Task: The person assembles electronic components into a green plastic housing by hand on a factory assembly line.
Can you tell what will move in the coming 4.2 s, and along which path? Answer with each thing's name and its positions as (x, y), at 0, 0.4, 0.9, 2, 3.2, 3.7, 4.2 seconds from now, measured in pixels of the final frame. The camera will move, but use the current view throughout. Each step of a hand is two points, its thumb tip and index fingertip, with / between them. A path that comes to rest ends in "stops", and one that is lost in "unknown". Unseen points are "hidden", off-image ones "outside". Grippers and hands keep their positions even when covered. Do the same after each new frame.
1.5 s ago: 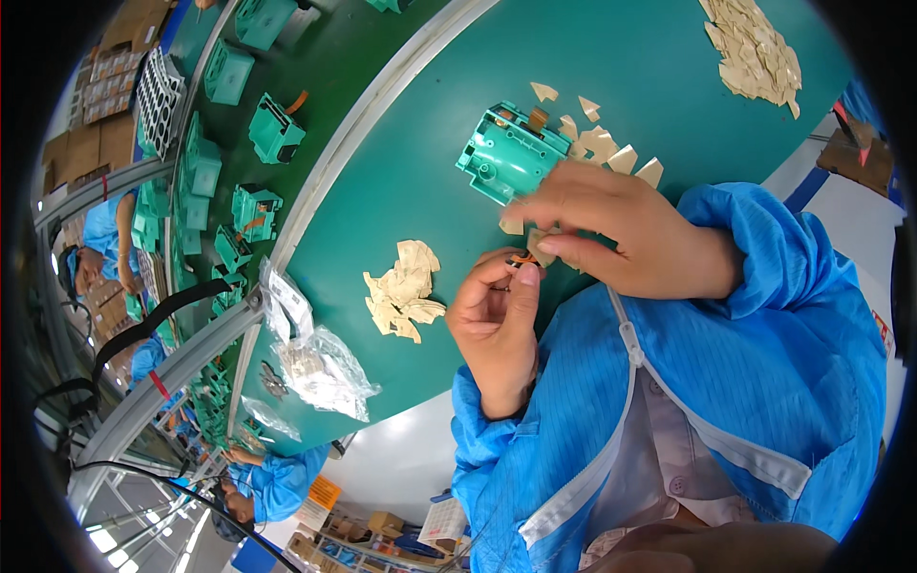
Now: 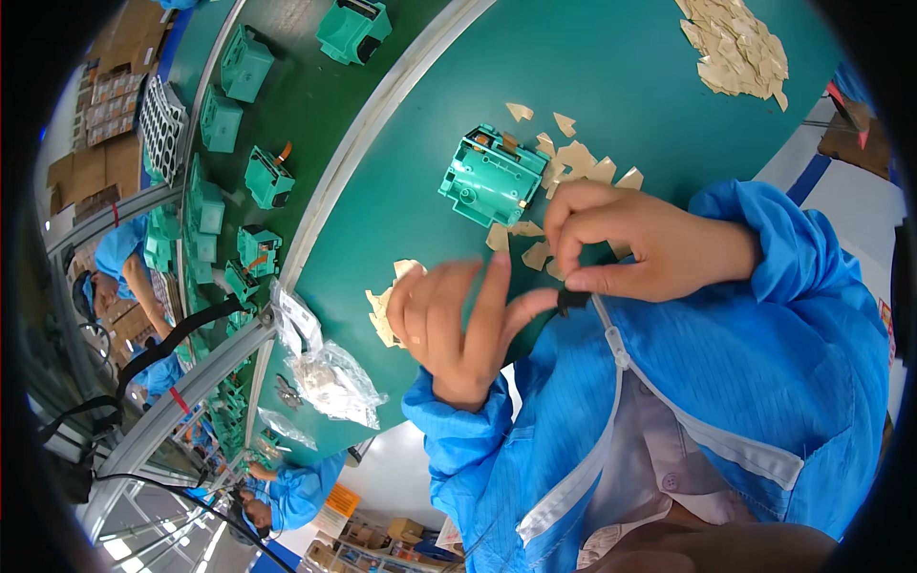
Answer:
green plastic housing: (493, 176) (495, 173) (481, 261) (515, 315) (515, 312) (530, 323) (531, 322)
small black adhesive pad: (572, 299) (577, 190) (592, 252) (548, 293) (548, 297) (539, 331) hidden
left hand: (548, 293)/(506, 259) (488, 204)/(466, 213) (421, 265)/(421, 226) (546, 302)/(513, 270) (532, 305)/(510, 277) (516, 341)/(498, 310) (516, 343)/(498, 313)
right hand: (580, 302)/(580, 289) (586, 179)/(587, 170) (592, 232)/(592, 224) (557, 282)/(579, 272) (550, 285)/(562, 273) (539, 323)/(553, 318) unknown

